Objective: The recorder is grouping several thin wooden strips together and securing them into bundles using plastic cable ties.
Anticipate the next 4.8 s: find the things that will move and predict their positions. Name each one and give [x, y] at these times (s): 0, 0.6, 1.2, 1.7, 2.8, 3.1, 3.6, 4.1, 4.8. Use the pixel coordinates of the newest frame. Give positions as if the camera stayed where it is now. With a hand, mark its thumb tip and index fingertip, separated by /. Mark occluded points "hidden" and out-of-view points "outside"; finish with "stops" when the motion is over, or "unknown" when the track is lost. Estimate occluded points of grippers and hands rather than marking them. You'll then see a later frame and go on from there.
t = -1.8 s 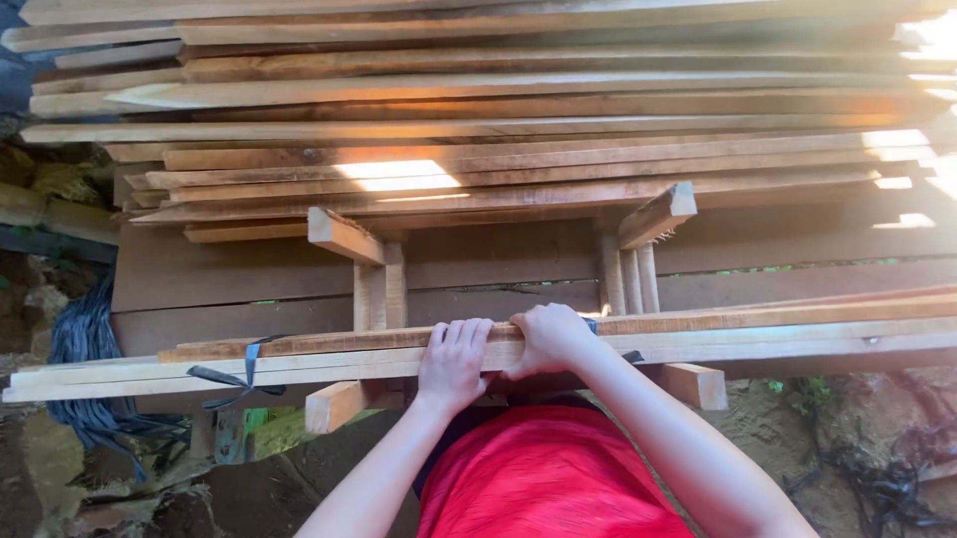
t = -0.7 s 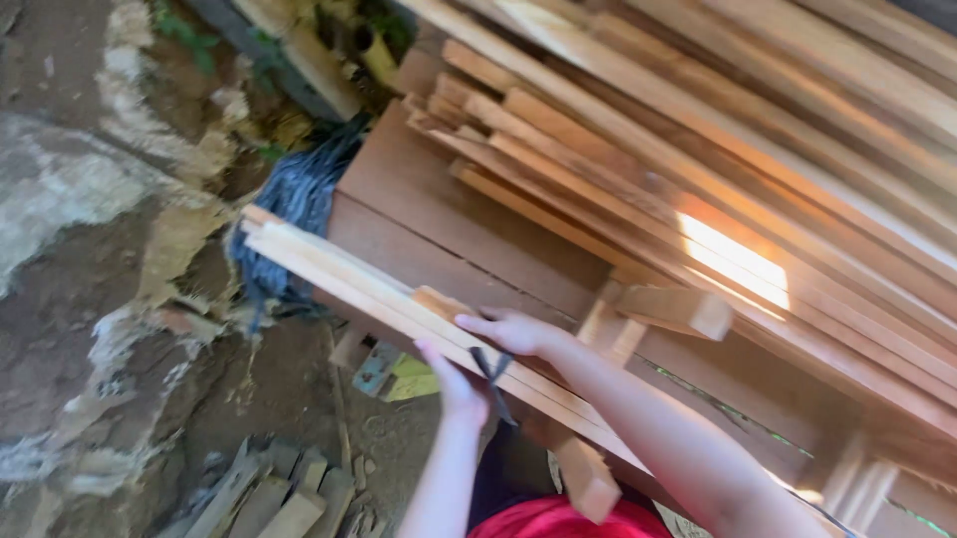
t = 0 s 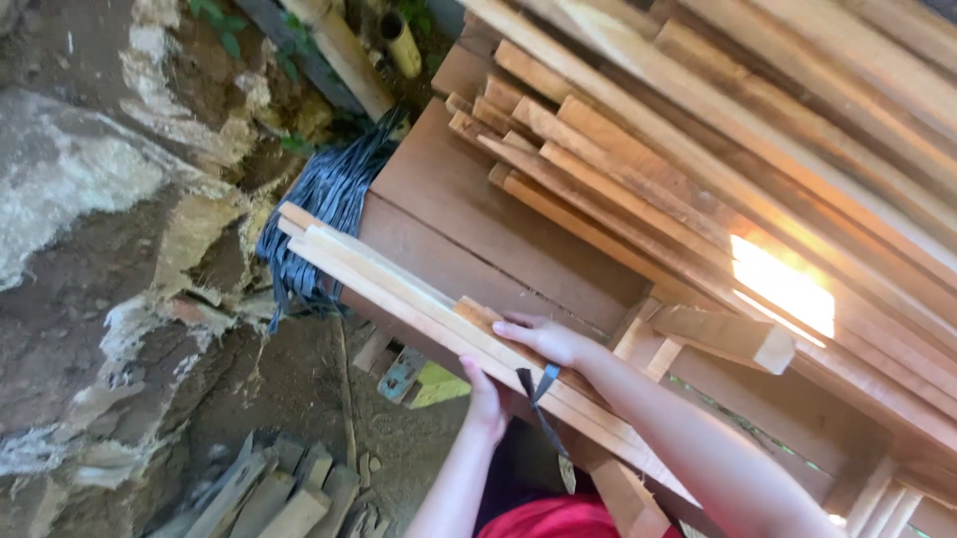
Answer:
tied bundle of wooden strips: [703, 481] [740, 515] outside [773, 511] [745, 438] [757, 452] [778, 468] [775, 462] [785, 460]
left hand: [460, 361]/[498, 343] [607, 513]/[603, 516] [690, 497]/[684, 505] [694, 481]/[682, 477] [671, 420]/[658, 418] [676, 422]/[662, 419] [835, 537]/[811, 531] [918, 534]/[846, 458] [912, 512]/[917, 464]
right hand: [497, 328]/[506, 315] [718, 433]/[716, 448] [718, 468]/[701, 485] [746, 447]/[745, 471] [811, 533]/[764, 520] [854, 532]/[786, 510] [844, 526]/[782, 508] [857, 533]/[805, 491] [854, 532]/[787, 506]

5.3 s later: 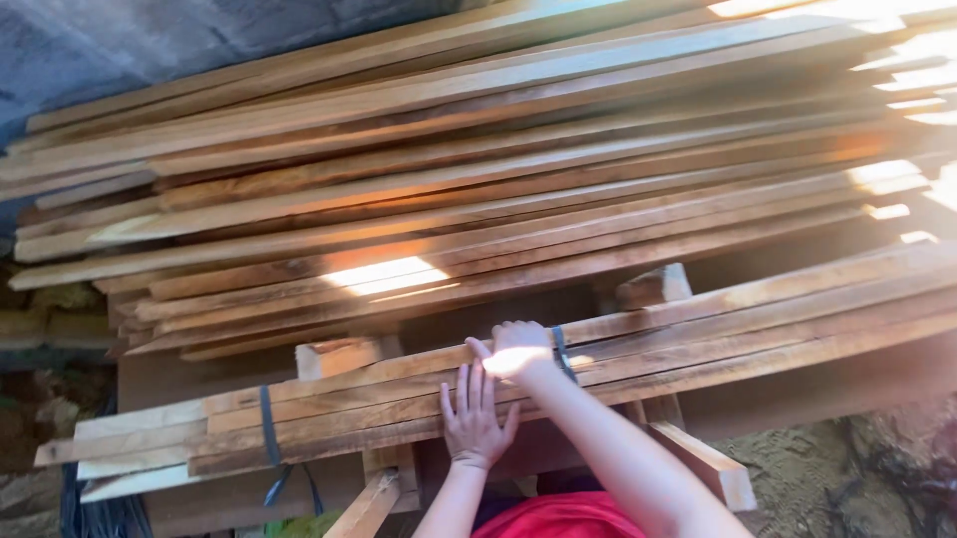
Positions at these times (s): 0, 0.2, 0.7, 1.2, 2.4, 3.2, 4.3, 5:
tied bundle of wooden strips: [516, 371] [511, 378] [511, 382] [489, 392] [499, 391] [511, 384] [511, 430] [524, 425]
left hand: [515, 404]/[486, 368] [513, 402]/[488, 368] [515, 402]/[486, 374] [263, 454]/[248, 492] [296, 470]/[314, 456] [464, 442]/[476, 422] [504, 458]/[481, 407] [495, 451]/[477, 417]
right hand: [470, 340]/[500, 337] [456, 338]/[501, 346] [462, 336]/[480, 328] [293, 433]/[294, 372] [356, 408]/[359, 396] [433, 382]/[480, 362] [517, 468]/[527, 399] [509, 468]/[531, 406]

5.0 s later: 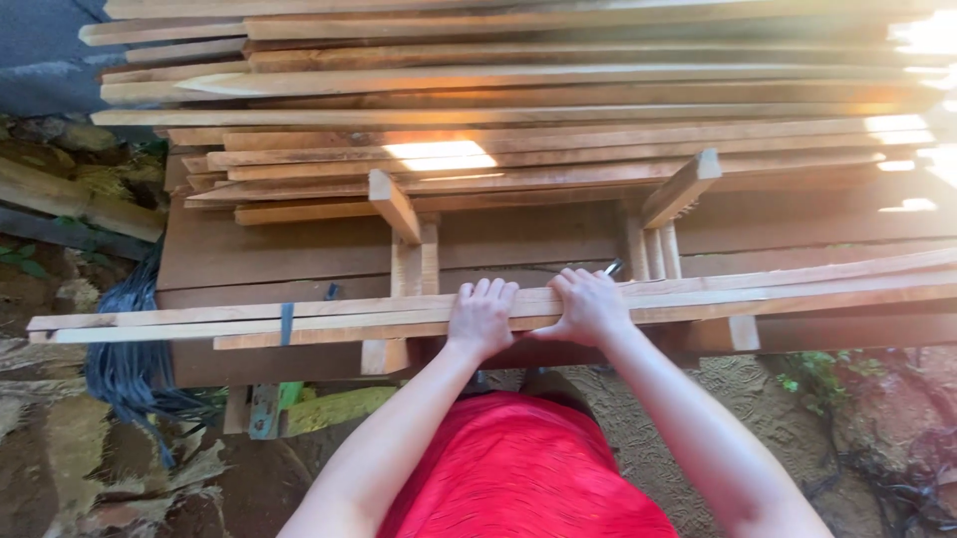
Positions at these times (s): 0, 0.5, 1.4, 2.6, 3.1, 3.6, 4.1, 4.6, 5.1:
tied bundle of wooden strips: [550, 305] [585, 319] [560, 320] [560, 302] [538, 302] [500, 298] [473, 317] [455, 315] [507, 322]
left hand: [519, 329]/[510, 293] [539, 346]/[520, 299] [692, 290]/[658, 302] [512, 324]/[525, 282] [522, 333]/[524, 281] [294, 356]/[247, 367] [323, 354]/[350, 339] [335, 348]/[355, 339] [371, 409]/[391, 406]
right hand: [533, 336]/[559, 290] [578, 348]/[603, 298] [677, 306]/[640, 314] [545, 340]/[568, 298] [534, 338]/[544, 292] [356, 333]/[356, 305] [325, 339]/[341, 309] [318, 322]/[333, 311] [395, 285]/[405, 290]

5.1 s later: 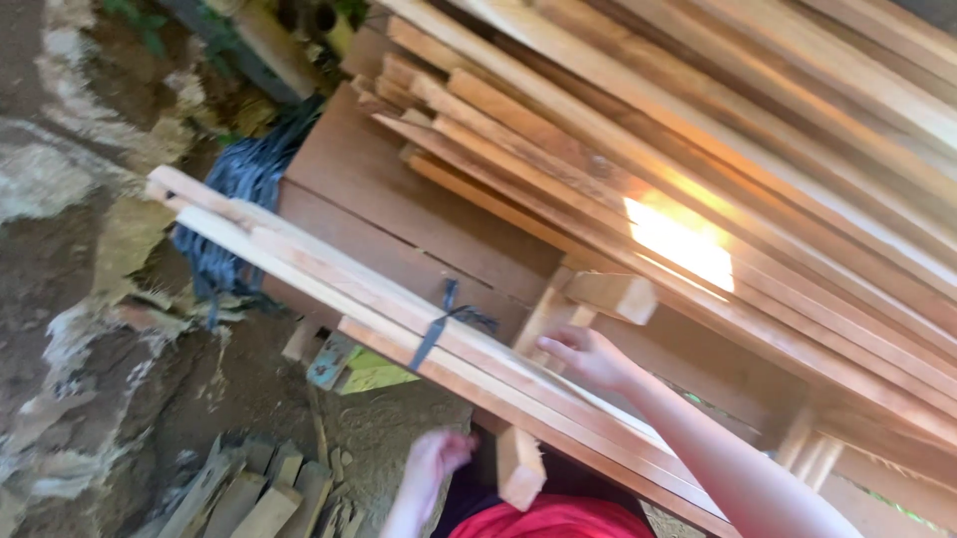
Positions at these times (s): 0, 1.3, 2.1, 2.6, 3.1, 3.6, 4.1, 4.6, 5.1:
tied bundle of wooden strips: [658, 466] [685, 430] [689, 414] [695, 426] [690, 420] [702, 426] [712, 435] [682, 438] [673, 419]
left hand: [440, 428]/[456, 428] [583, 391]/[592, 385] [572, 368]/[577, 367] [573, 373]/[575, 369] [575, 372]/[572, 373] [562, 371]/[560, 366] [539, 474]/[547, 485] [439, 338]/[429, 352] [456, 323]/[461, 332]
right hand: [546, 344]/[542, 339] [625, 367]/[653, 381] [795, 483]/[734, 449] [815, 499]/[768, 463] [739, 478]/[700, 475] [748, 384]/[761, 398] [718, 390]/[742, 378] [491, 356]/[510, 297] [454, 306]/[507, 290]

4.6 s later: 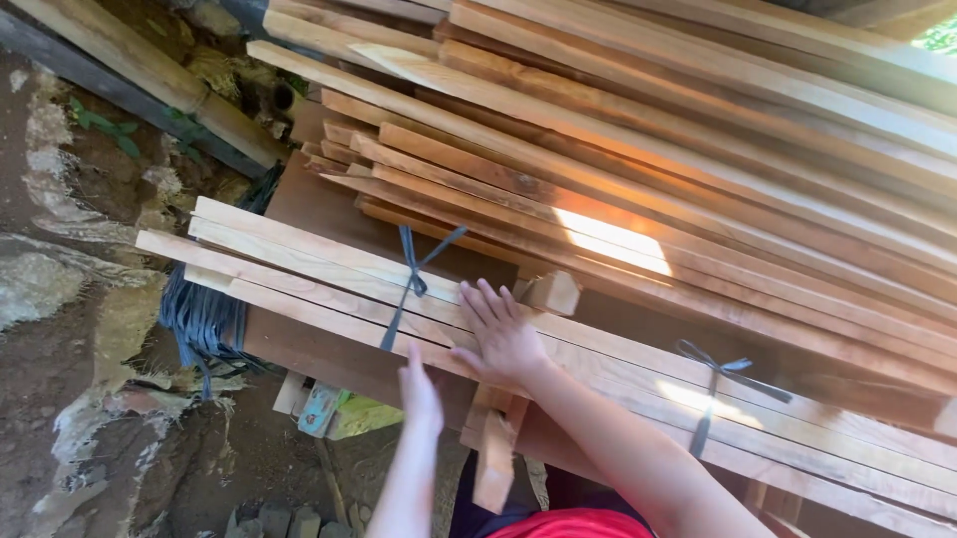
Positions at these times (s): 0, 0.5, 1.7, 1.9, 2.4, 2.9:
tied bundle of wooden strips: [636, 396] [630, 385] [600, 368] [600, 366] [586, 359] [607, 377]
left hand: [410, 344]/[408, 361] [423, 327]/[433, 337] [334, 314]/[345, 328] [327, 324]/[352, 329] [328, 321]/[356, 308] [330, 327]/[348, 335]
right hand: [453, 350]/[464, 293] [416, 311]/[469, 291] [334, 288]/[389, 279] [327, 286]/[378, 271] [333, 282]/[379, 275] [348, 289]/[353, 267]

